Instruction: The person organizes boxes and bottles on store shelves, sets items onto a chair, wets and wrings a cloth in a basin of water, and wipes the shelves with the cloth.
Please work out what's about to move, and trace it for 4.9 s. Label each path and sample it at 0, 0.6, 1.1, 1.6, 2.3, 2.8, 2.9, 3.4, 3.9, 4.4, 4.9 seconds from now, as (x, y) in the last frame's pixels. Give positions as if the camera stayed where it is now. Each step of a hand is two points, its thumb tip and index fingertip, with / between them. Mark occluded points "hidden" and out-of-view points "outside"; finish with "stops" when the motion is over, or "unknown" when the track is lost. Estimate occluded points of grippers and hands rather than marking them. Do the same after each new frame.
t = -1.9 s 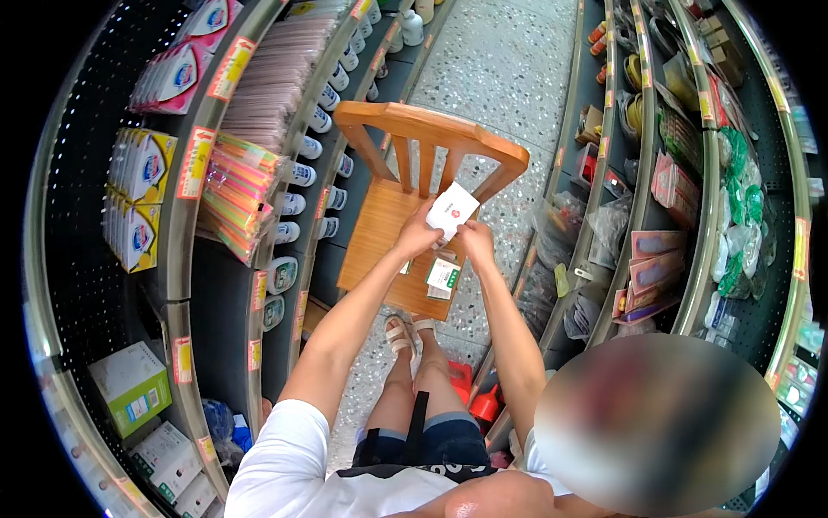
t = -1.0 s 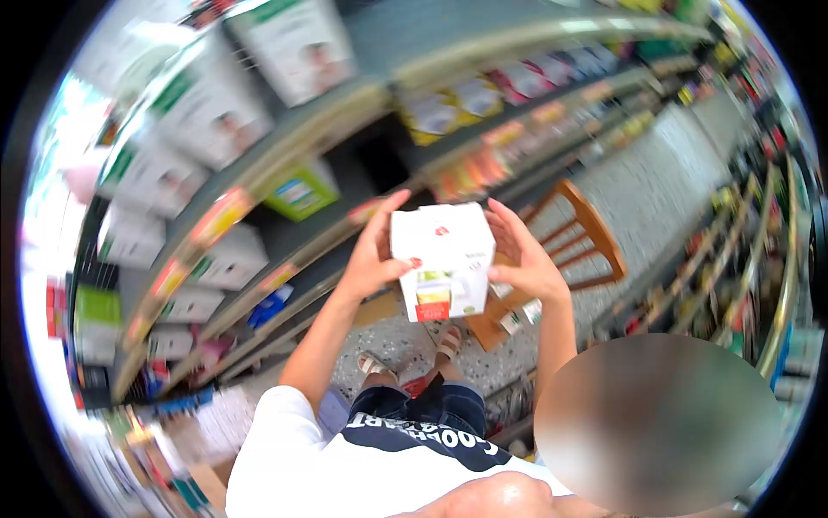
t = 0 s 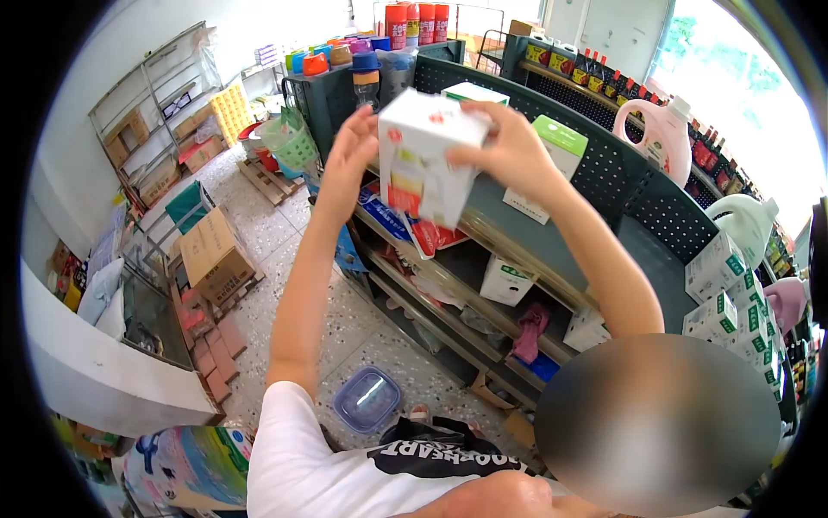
white carton with red logo: (430, 158) (394, 105) (399, 113) (404, 110) (411, 116) (411, 116) (411, 116) (411, 116) hidden hidden hidden
left hand: (374, 139)/(371, 111) (378, 138)/(375, 113) (364, 148)/(370, 124) (379, 155)/(386, 129) (554, 347)/(581, 336) (639, 483)/(650, 481) (644, 499)/(654, 497) outside outside (656, 513)/(658, 513) unknown
right hand: (452, 160)/(461, 113) (392, 94)/(407, 74) (404, 101)/(416, 83) (395, 104)/(425, 80) (603, 370)/(616, 354) (645, 504)/(660, 499) outside/(659, 514) outside outside outside outside

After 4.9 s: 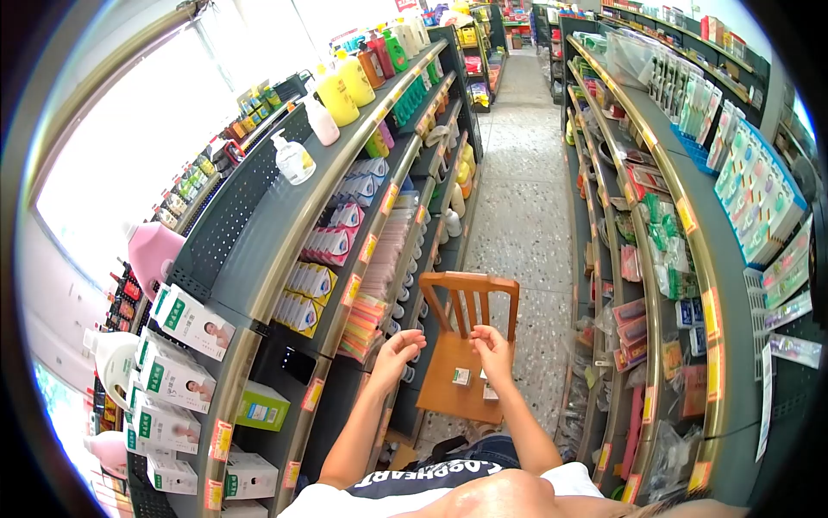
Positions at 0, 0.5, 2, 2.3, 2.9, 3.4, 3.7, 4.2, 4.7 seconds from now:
clear pump bottle: (294, 159) (294, 159) (294, 159) (294, 159) (294, 159) (294, 159) (290, 163) (254, 218) (230, 262)
right hand: (476, 340)/(473, 328) (449, 346)/(446, 335) (523, 219)/(518, 212) (502, 224)/(496, 217) (416, 169)/(406, 163) (312, 158)/(294, 135) (297, 170)/(280, 150) (262, 226)/(246, 201) (240, 273)/(222, 245)

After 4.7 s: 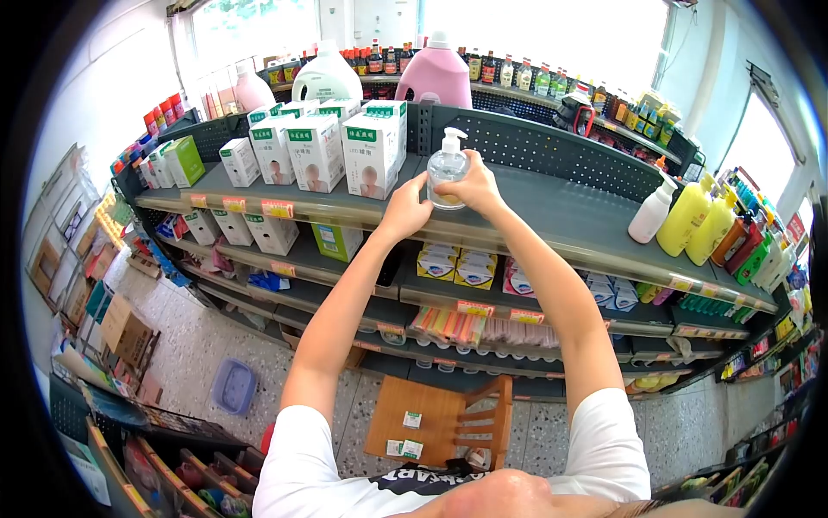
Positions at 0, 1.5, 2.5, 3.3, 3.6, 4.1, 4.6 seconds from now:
left hand: (428, 201)/(425, 169) (644, 264)/(649, 249) (649, 233)/(645, 209) (648, 229)/(641, 197) (649, 233)/(646, 198) stops
right hand: (437, 190)/(466, 154) (676, 282)/(683, 268) (677, 251)/(679, 232) (663, 235)/(666, 211) stops

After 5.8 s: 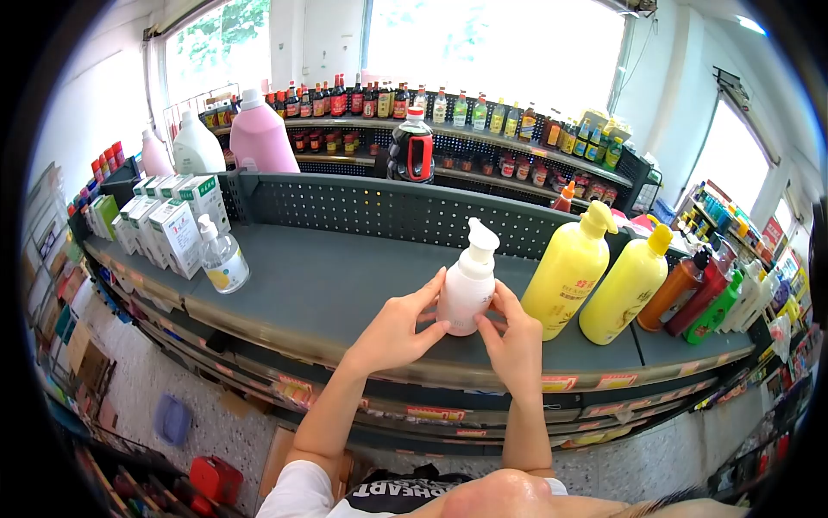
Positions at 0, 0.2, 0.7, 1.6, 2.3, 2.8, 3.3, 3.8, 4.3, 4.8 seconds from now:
pale pink pump bottle: (467, 284) (458, 283) (406, 268) (280, 248) (265, 256) stops
left hand: (445, 324)/(442, 265) (433, 325)/(433, 267) (379, 310)/(382, 251) (267, 281)/(260, 238) (257, 288)/(249, 245) (239, 275)/(222, 244) (384, 267)/(383, 229) (521, 318)/(523, 257) (527, 345)/(536, 279) (529, 346)/(534, 271)
right hand: (480, 319)/(493, 278) (470, 317)/(482, 278) (419, 300)/(429, 259) (288, 272)/(298, 239) (276, 279)/(284, 248) (374, 286)/(379, 255) (580, 316)/(615, 276) (559, 314)/(583, 268) (556, 322)/(580, 279) (557, 317)/(581, 272)

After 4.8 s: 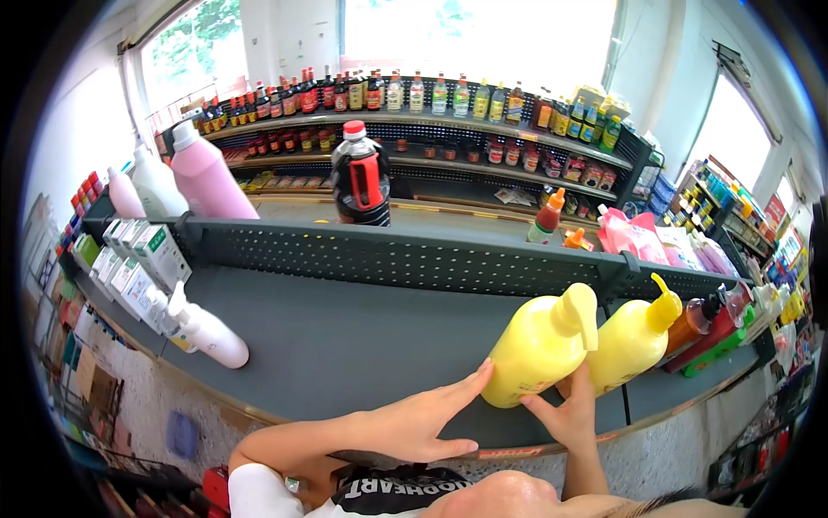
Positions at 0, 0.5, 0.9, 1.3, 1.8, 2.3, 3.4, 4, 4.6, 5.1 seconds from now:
yellow pump bottle with red lettering: (541, 347) (505, 362) (417, 368) (319, 356) (272, 347) (270, 342) stops
left hand: (472, 448)/(487, 358) (451, 463)/(452, 373) (383, 471)/(360, 385) (311, 455)/(273, 378) (266, 429)/(241, 363) (260, 418)/(240, 354) (271, 423)/(244, 400) (540, 425)/(544, 391) (546, 422)/(558, 363) (531, 417)/(540, 363)
right hand: (519, 399)/(556, 341) (497, 405)/(538, 346) (414, 415)/(451, 350) (322, 405)/(346, 339) (271, 392)/(297, 335) (267, 384)/(294, 330) (495, 405)/(527, 367) (647, 386)/(678, 347) (617, 403)/(642, 326) (652, 307)/(660, 269)

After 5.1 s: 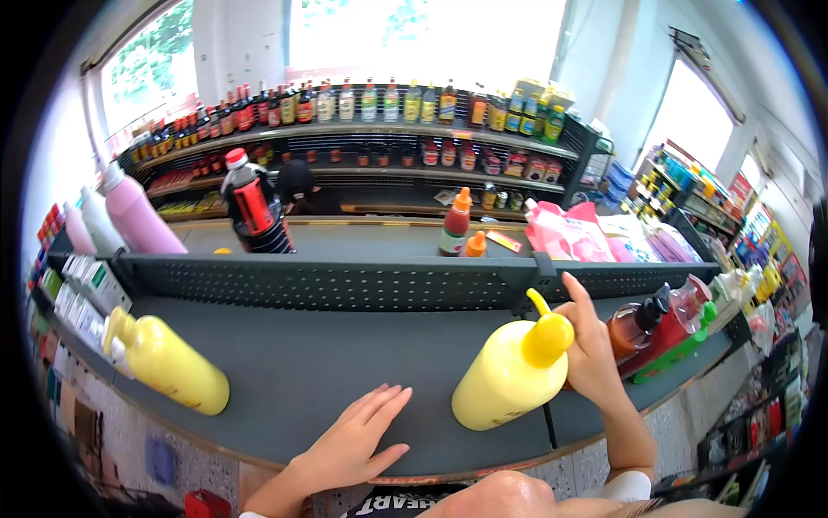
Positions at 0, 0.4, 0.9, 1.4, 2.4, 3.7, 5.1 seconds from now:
yellow pump bottle with dark lettering: (512, 373) (512, 373) (512, 373) (512, 373) (452, 391) (253, 392) (381, 481)
left hand: (404, 449)/(408, 393) (398, 444)/(404, 386) (404, 441)/(402, 386) (408, 451)/(406, 392) (436, 468)/(397, 397) (268, 438)/(233, 384) (603, 382)/(588, 331)
right hand: (558, 323)/(567, 275) (526, 337)/(555, 270) (533, 329)/(533, 288) (577, 352)/(555, 317) (451, 437)/(468, 376) (270, 431)/(279, 370) (626, 419)/(636, 394)

